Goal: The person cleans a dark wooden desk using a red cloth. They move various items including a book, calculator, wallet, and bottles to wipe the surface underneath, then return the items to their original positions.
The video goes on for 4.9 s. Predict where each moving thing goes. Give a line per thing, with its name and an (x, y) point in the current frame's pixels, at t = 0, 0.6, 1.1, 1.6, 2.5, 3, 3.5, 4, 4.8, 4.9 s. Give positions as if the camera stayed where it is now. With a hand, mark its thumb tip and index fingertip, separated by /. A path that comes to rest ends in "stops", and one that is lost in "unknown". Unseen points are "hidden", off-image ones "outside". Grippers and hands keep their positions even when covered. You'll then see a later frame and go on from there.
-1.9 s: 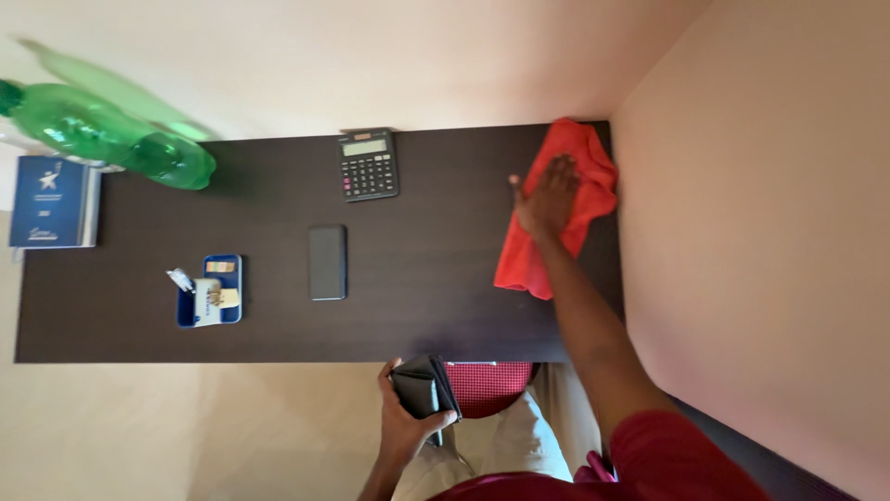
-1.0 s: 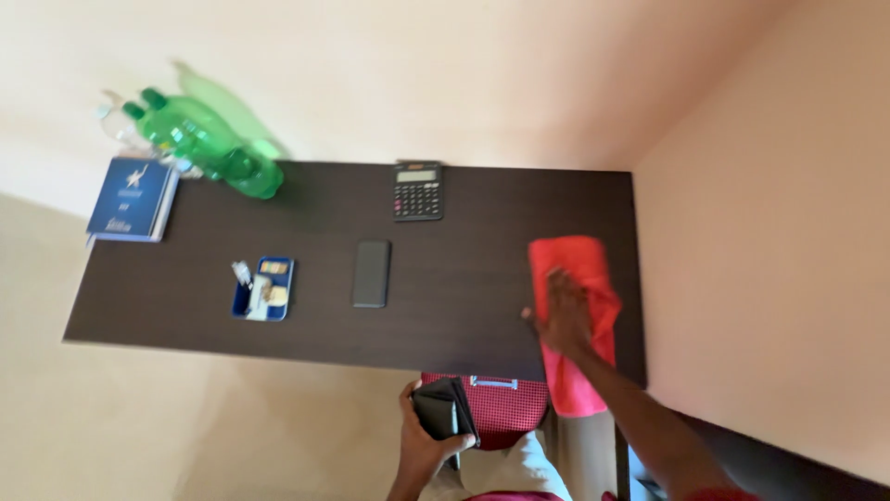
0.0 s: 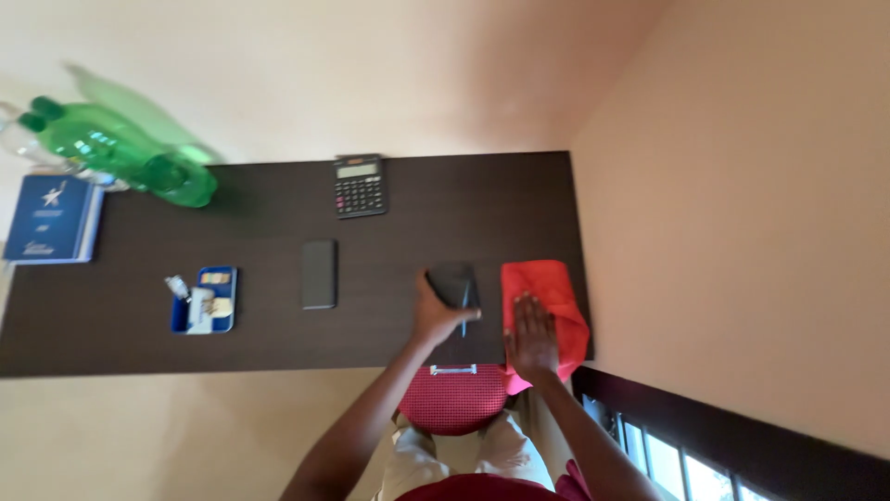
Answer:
red cloth: (545, 317) (560, 297) (534, 305) (539, 308) (544, 315) (584, 305) (591, 303) (591, 302) (527, 287) (502, 288)
black wallet: (453, 288) (437, 259) (410, 260) stops
blue desk organizer: (204, 302) (204, 302) (204, 302) (206, 300) (365, 240) (579, 166) (595, 152) (587, 155) (618, 179) (618, 179)
left hand: (477, 313)/(425, 269) (459, 280)/(405, 244) (320, 311)/(263, 311) (238, 305)/(175, 303) (357, 248)/(340, 235) (555, 168)/(552, 146) (575, 152)/(554, 127) (560, 160)/(534, 138) (389, 395)/(365, 379) (372, 384)/(344, 371)
right hand: (510, 329)/(523, 297) (528, 280)/(547, 254) (496, 280)/(525, 249) (501, 304)/(525, 267) (509, 314)/(526, 277) (542, 296)/(574, 268) (548, 297)/(579, 267) (548, 299)/(578, 267) (491, 272)/(509, 237) (468, 277)/(481, 239)

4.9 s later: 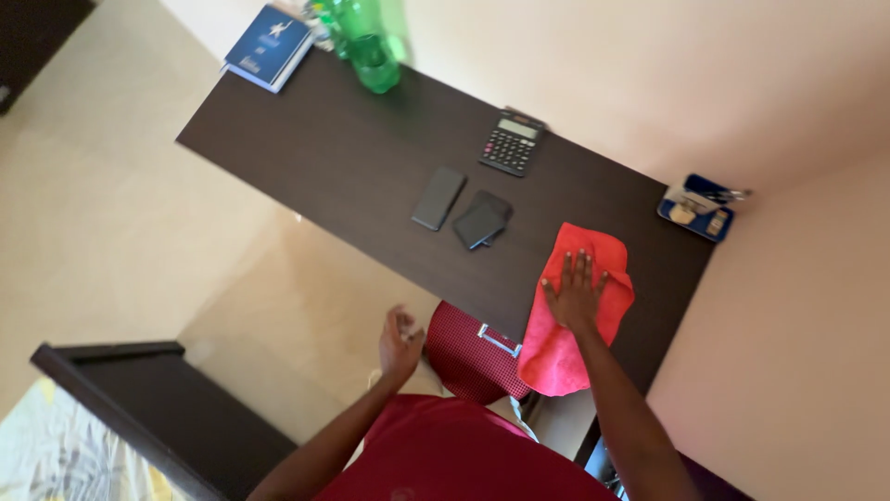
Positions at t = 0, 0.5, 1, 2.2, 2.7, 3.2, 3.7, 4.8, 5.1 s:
red cloth: (574, 306) (565, 316) (563, 333) (579, 339) (575, 332) (559, 336) (556, 342) stops
large green bottle: (366, 36) (366, 36) (405, 19) (807, 317) (787, 320) stops
small green soda bottle: (328, 22) (328, 22) (328, 22) (328, 22) (328, 22) outside (418, 6) (795, 391) (783, 383)
left hand: (423, 329)/(405, 307) (413, 108)/(342, 65) (435, 31)/outside (814, 368)/(858, 324) (641, 277)/(642, 216) (399, 15)/outside (440, 21)/outside (777, 415)/(805, 378) (759, 400)/(782, 369)
right hand: (547, 281)/(574, 253) (538, 295)/(565, 274) (537, 307)/(571, 297) (558, 308)/(594, 301) (546, 307)/(583, 297) (539, 312)/(574, 301) stops

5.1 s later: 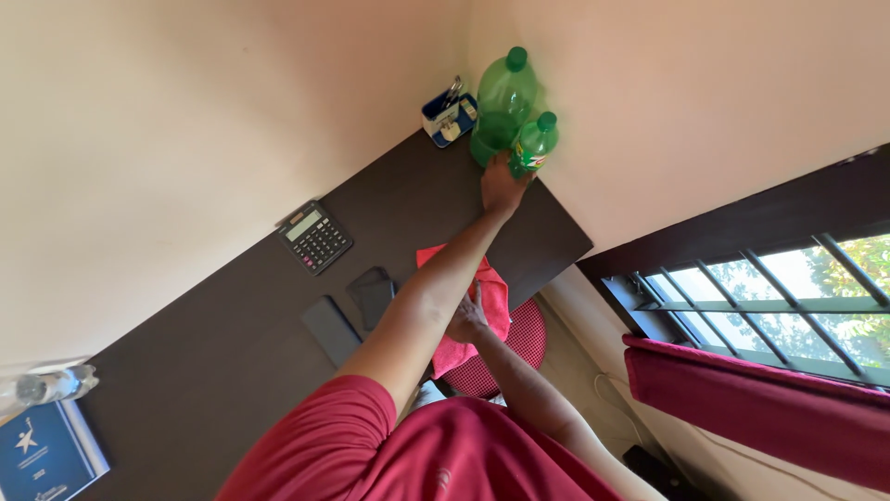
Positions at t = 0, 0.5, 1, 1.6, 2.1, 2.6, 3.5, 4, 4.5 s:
red cloth: (465, 310) (457, 305) (451, 304) (441, 320) (456, 316) (462, 316) (450, 323) (456, 324) (455, 335)
small green soda bottle: (533, 146) (517, 165) stops
clear plastic bottle: (42, 385) (42, 385) (42, 385) (22, 452) (270, 296) (558, 208) (550, 208) stops
dark gray power bank: (331, 330) (331, 330) (331, 330) (331, 330) (331, 330) (331, 330) (331, 330) (339, 354) (327, 388)
left hand: (533, 176)/(510, 152) (475, 217)/(452, 194) (145, 431)/(92, 482) (60, 424)/(20, 459) (301, 297)/(263, 289) (572, 219)/(552, 192) (489, 257)/(474, 234) (355, 353)/(300, 335) (356, 375)/(295, 374)

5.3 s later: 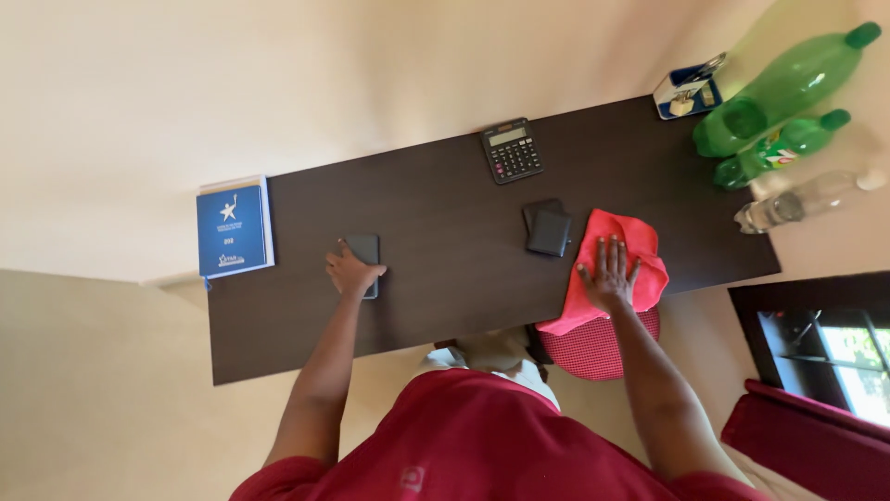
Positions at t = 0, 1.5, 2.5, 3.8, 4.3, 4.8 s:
red cloth: (612, 267) (611, 225) (586, 247) (376, 227) (348, 250) (351, 348)
black wallet: (547, 228) (521, 231) (436, 288) stops
dark gray power bank: (362, 263) (441, 289) stops
black calculator: (510, 152) (510, 152) (510, 152) (342, 389) (304, 428) (291, 440)
left hand: (381, 270)/(336, 240) (531, 260)/(497, 206) (522, 201)/(461, 171) (347, 406)/(265, 396) (301, 455)/(218, 442) (296, 457)/(216, 447)
right hand: (577, 263)/(603, 234) (581, 198)/(613, 172) (549, 244)/(568, 209) (344, 242)/(328, 217) (314, 266)/(311, 232) (312, 353)/(316, 314)

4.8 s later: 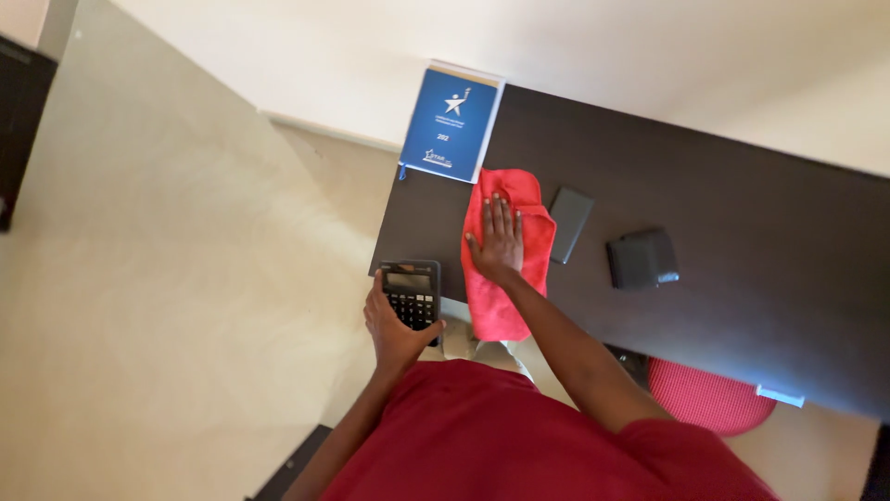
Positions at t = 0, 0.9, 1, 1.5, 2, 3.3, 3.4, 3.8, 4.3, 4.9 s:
red cloth: (506, 250) (589, 337) (611, 348) (715, 373) (818, 369) outside outside outside outside outside
black calculator: (410, 298) (513, 338) (526, 342) (588, 352) (744, 356) outside outside outside outside outside
left hand: (440, 323)/(377, 272) (504, 370)/(511, 295) (514, 374)/(522, 300) (572, 381)/(580, 305) (711, 385)/(746, 309) (874, 412)/outside (881, 430)/outside (886, 462)/outside outside outside
right hand: (468, 234)/(490, 199) (544, 349)/(573, 324) (567, 361)/(597, 337) (682, 371)/(718, 358) (808, 342)/(852, 350) outside outside outside outside outside

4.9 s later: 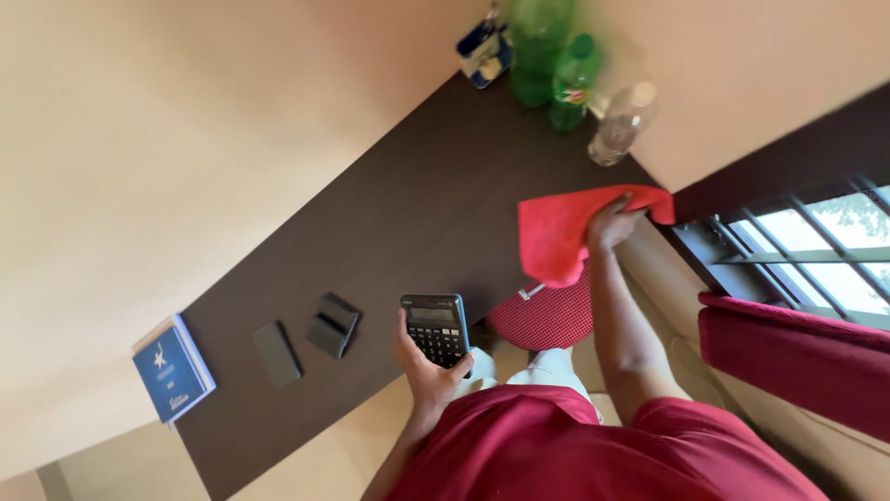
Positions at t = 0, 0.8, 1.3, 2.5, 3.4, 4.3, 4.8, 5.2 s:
red cloth: (573, 227) (483, 200) (416, 130) (496, 207) (489, 202) (403, 240) (394, 251) (401, 258)
black calculator: (435, 331) (325, 302) (313, 300) (344, 251) (348, 252) (274, 435) (253, 449) (244, 429)
left hand: (471, 352)/(401, 312) (358, 321)/(294, 284) (346, 314)/(282, 291) (373, 265)/(316, 241) (379, 260)/(315, 240) (306, 433)/(245, 438) (286, 444)/(222, 453) (276, 428)/(213, 427)
right hand: (626, 191)/(650, 204) (454, 179)/(486, 147) (379, 117)/(391, 79) (468, 231)/(478, 185) (452, 208)/(474, 163) (377, 261)/(384, 221) (365, 259)/(379, 221) (372, 266)/(383, 230)

